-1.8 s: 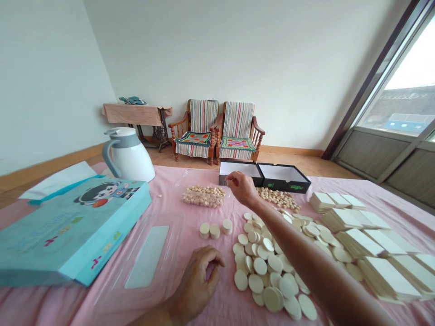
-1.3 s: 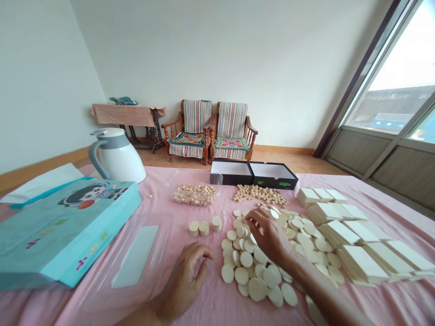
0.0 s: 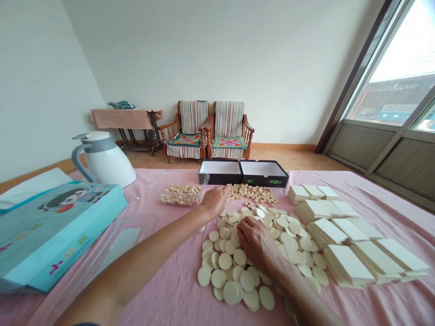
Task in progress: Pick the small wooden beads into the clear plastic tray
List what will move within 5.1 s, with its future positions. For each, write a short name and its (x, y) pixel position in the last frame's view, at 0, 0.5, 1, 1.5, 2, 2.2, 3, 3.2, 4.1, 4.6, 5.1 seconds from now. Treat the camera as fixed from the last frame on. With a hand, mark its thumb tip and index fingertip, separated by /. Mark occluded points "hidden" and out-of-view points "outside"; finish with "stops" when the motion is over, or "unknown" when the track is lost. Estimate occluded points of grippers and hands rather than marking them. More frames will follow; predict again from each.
small wooden bead: (226, 189) (203, 177) hidden hidden hidden hidden hidden hidden hidden hidden hidden
small wooden bead: hidden hidden (228, 193) (210, 182) hidden hidden hidden hidden hidden hidden hidden
small wooden bead: hidden hidden hidden hidden hidden (228, 194) (224, 191) (207, 179) hidden hidden hidden
small wooden bead: hidden hidden hidden hidden hidden hidden hidden hidden (229, 189) (205, 180) hidden
left hand: (221, 197)/(226, 194) (202, 179)/(205, 179) (224, 199)/(229, 199) (208, 184)/(210, 184) (222, 197)/(226, 198) (228, 201)/(229, 200) (220, 197)/(223, 196) (204, 182)/(206, 182) (225, 196)/(230, 195) (204, 182)/(208, 181) (227, 201)/(232, 200)

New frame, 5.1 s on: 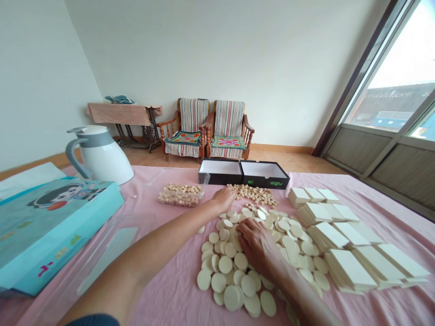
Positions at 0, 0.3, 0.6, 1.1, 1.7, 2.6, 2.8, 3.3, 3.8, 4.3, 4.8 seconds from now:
small wooden bead: hidden hidden (231, 195) (207, 176) hidden hidden hidden hidden hidden hidden hidden
small wooden bead: hidden hidden hidden hidden hidden hidden hidden (230, 195) (205, 178) hidden hidden
left hand: (228, 202)/(232, 201) (229, 203)/(233, 202) (227, 204)/(230, 204) (206, 177)/(209, 177) (232, 207)/(236, 208) (225, 198)/(229, 198) (227, 198)/(231, 194) (227, 203)/(231, 201) (202, 183)/(206, 183) (224, 200)/(229, 201) (216, 190)/(219, 191)

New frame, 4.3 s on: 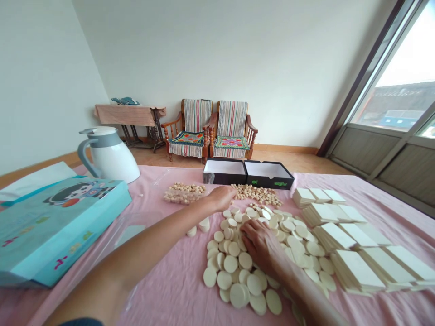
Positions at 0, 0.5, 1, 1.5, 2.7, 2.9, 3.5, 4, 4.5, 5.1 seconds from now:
left hand: (229, 200)/(234, 200) (220, 189)/(224, 190) (224, 193)/(229, 194) (232, 196)/(234, 194) (248, 205)/(259, 206) (253, 208)/(263, 209) (240, 202)/(243, 203) (246, 214)/(259, 213) (245, 218)/(259, 221) (216, 257)/(230, 260)
right hand: (244, 234)/(242, 238) (244, 235)/(242, 238) (244, 235)/(242, 238) (245, 234)/(243, 239) (245, 235)/(242, 237) (245, 235)/(241, 237) (247, 235)/(243, 237) (269, 210)/(262, 212) (274, 208)/(264, 206) (254, 206)/(252, 206)

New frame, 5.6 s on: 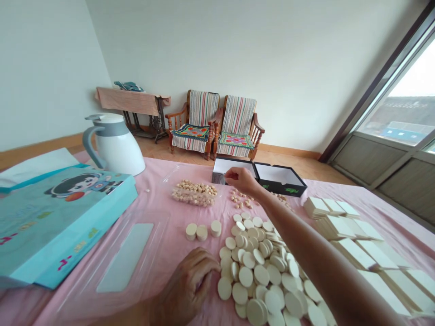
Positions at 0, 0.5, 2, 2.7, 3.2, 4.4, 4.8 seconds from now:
small wooden bead: hidden hidden hidden (231, 194) (225, 178) hidden hidden
left hand: (213, 274)/(222, 279) (205, 272)/(216, 277) (205, 273)/(216, 279) (201, 268)/(212, 268) stops
right hand: (229, 180)/(227, 179) (239, 196)/(233, 196) (243, 195)/(238, 195) (235, 198)/(231, 197) (229, 183)/(224, 181) (219, 185)/(216, 183) (250, 188)/(244, 188)

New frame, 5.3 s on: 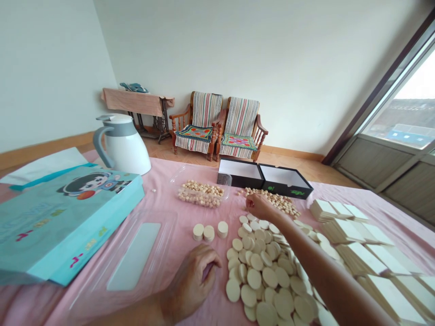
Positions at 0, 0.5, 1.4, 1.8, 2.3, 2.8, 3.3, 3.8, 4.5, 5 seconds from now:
small wooden bead: (247, 205) (240, 193) hidden hidden hidden hidden hidden hidden hidden hidden
small wooden bead: hidden hidden (240, 201) (225, 176) hidden hidden hidden hidden hidden hidden
small wooden bead: hidden hidden hidden hidden (236, 194) (220, 177) hidden hidden hidden hidden
small wooden bead: hidden hidden hidden hidden hidden hidden hidden hidden (246, 203) (232, 181)
right hand: (252, 207)/(248, 210) (245, 196)/(241, 194) (247, 206)/(242, 206) (231, 181)/(226, 177) (242, 197)/(236, 197) (227, 181)/(222, 178) (248, 194)/(243, 194) (247, 190)/(242, 188) (253, 205)/(246, 205) (237, 186)/(233, 183)

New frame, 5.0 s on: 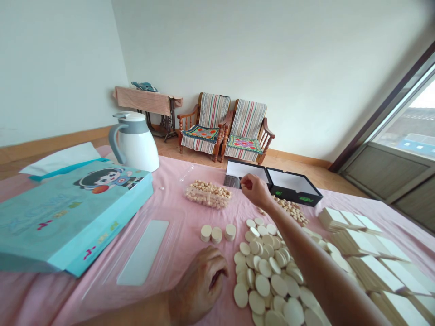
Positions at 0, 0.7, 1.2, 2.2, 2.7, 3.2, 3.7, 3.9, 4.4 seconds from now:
pile of small wooden beads: (287, 210) (287, 210) (287, 210) (287, 210) (287, 210) (287, 210) (287, 210) (278, 204) (276, 203)
small wooden bead: hidden hidden hidden (261, 206) (238, 180) hidden hidden hidden hidden
left hand: (218, 276)/(229, 281) (219, 275)/(228, 281) (218, 275)/(228, 281) (218, 275)/(229, 282) (219, 276)/(228, 282) (233, 277)/(245, 282) (263, 211)/(266, 204) (261, 201)/(261, 195) (262, 200)/(264, 195)
right hand: (246, 189)/(242, 186) (259, 200)/(256, 201) (268, 211)/(265, 211) (265, 209)/(261, 209) (242, 183)/(241, 181) (278, 228)/(273, 229) (299, 227)/(293, 223) (300, 210)/(293, 204) (287, 202)/(284, 201)

